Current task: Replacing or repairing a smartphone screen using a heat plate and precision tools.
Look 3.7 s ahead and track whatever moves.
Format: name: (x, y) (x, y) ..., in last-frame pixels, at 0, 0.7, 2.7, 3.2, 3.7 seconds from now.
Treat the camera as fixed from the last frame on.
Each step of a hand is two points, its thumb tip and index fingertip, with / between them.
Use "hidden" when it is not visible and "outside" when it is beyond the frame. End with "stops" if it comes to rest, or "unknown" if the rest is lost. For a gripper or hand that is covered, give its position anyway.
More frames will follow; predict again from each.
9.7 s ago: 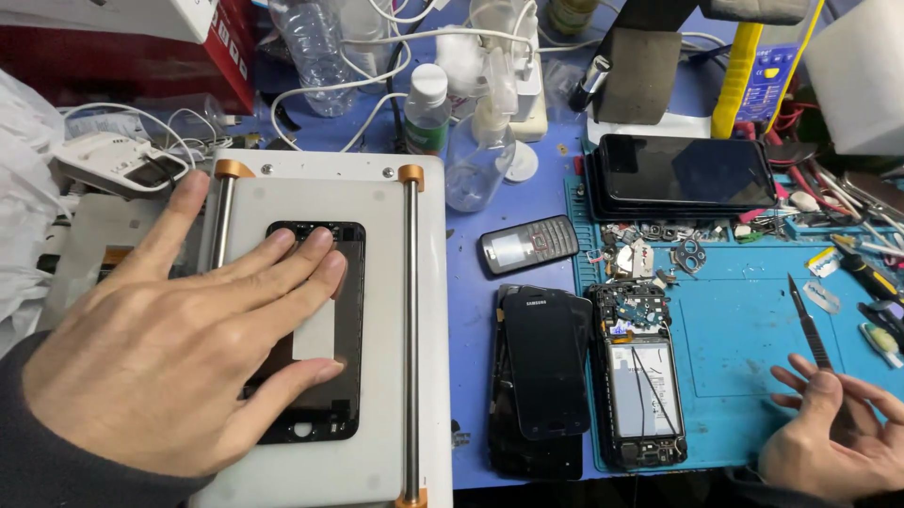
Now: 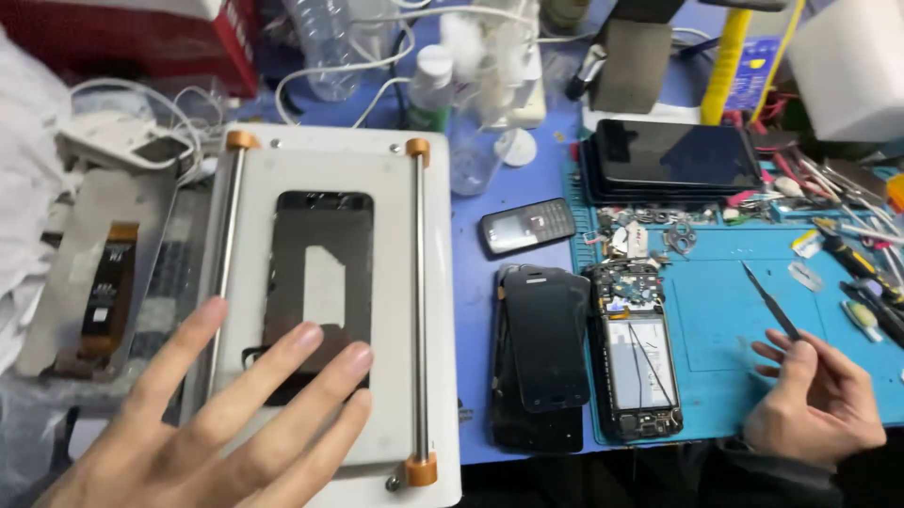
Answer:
metal scalpel: (784, 323) (802, 321) hidden hidden (758, 328)
left hand: (331, 486)/(361, 400) (341, 425)/(378, 375) (355, 420)/(330, 227) (354, 414)/(327, 224) (285, 340)/(304, 244)

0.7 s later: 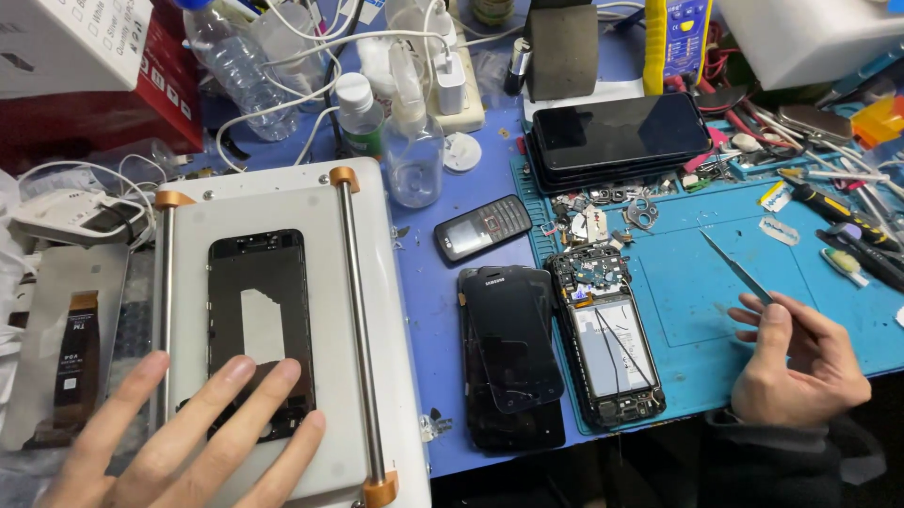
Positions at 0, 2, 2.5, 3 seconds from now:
metal scalpel: (757, 288) hidden hidden (723, 300)
left hand: (283, 473)/(312, 418) (288, 467)/(245, 283) (286, 462)/(241, 281) (221, 398)/(227, 302)

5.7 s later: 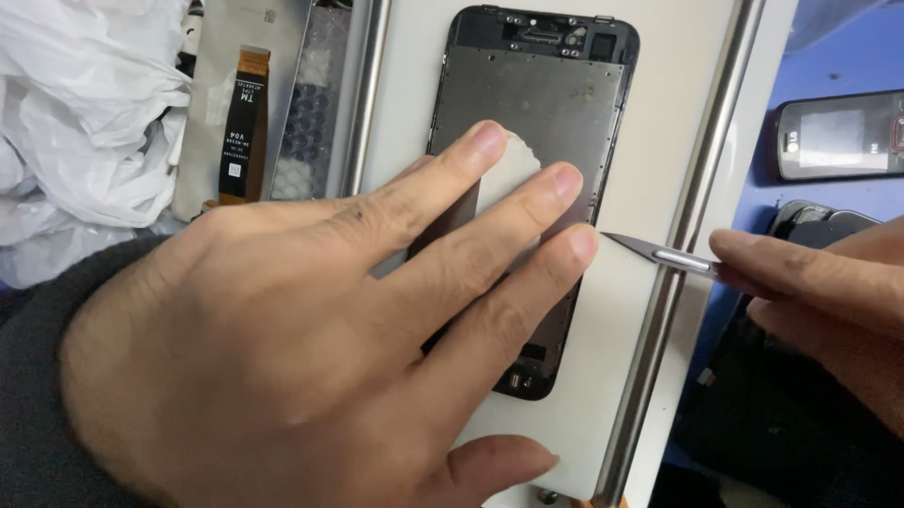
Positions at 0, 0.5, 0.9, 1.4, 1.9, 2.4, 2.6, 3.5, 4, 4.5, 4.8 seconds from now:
metal scalpel: (713, 270) (711, 270) (709, 270) (707, 271) (712, 243) (706, 241) (709, 229) (739, 180) (738, 189) (732, 199) (721, 246)
left hand: (548, 475)/(554, 236) (529, 434)/(550, 232) (521, 415)/(554, 230) (485, 391)/(549, 225) (485, 404)/(553, 226) (485, 410)/(554, 229) (475, 417)/(542, 241) (492, 466)/(527, 242) (491, 465)/(532, 249) (472, 426)/(562, 283) (444, 399)/(535, 254)

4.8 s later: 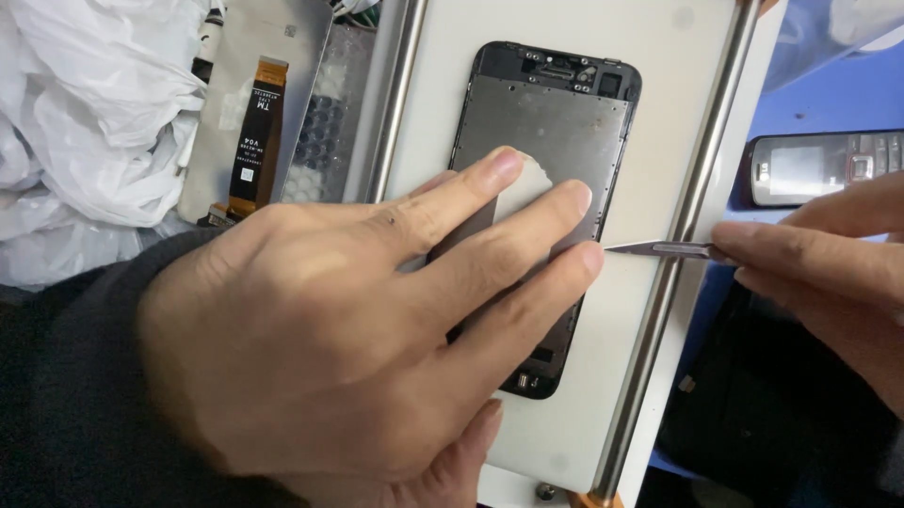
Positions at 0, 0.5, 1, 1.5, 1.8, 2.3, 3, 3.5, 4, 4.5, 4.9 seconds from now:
metal scalpel: (713, 253) (709, 259) (714, 251) (708, 254) (710, 248) (706, 253) (710, 254) (706, 264) (702, 248) (707, 241) (706, 236)
left hand: (478, 372)/(570, 237) (485, 373)/(563, 239) (479, 387)/(563, 232) (467, 367)/(555, 231) (467, 376)/(557, 231) (461, 367)/(559, 219) (467, 397)/(558, 231) (467, 364)/(550, 224) (466, 361)/(547, 225) (482, 374)/(547, 238) (462, 392)/(536, 238)
right hand: (757, 258)/(734, 255) (730, 242)/(724, 278) (744, 238)/(741, 262) (750, 264)/(707, 232) (757, 267)/(720, 248) (742, 258)/(706, 227) (735, 275)/(720, 239) (727, 282)/(722, 248) (728, 272)/(733, 236) (721, 265)/(722, 231) (727, 257)/(726, 229)

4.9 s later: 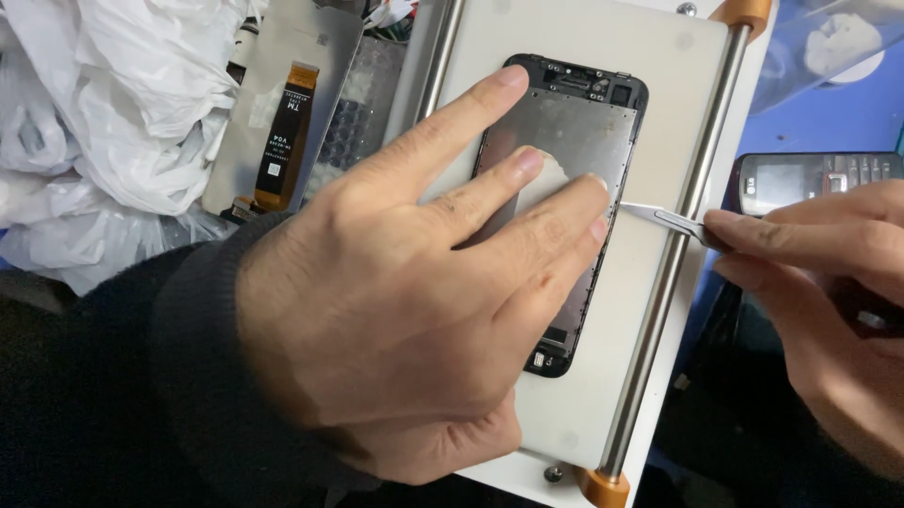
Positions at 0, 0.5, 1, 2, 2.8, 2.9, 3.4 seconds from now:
metal scalpel: (708, 234) (711, 234) (751, 206) (719, 216) (721, 203) (721, 203) (721, 211)
left hand: (492, 361)/(563, 219) (524, 315)/(562, 216) (501, 368)/(572, 217) (489, 368)/(579, 218) (474, 382)/(564, 220) (477, 385)/(561, 225) (479, 391)/(555, 229)
right hand: (727, 254)/(727, 227) (720, 263)/(723, 239) (789, 228)/(774, 201) (738, 243)/(735, 207) (738, 225)/(739, 205) (735, 225)/(739, 207) (748, 236)/(743, 205)

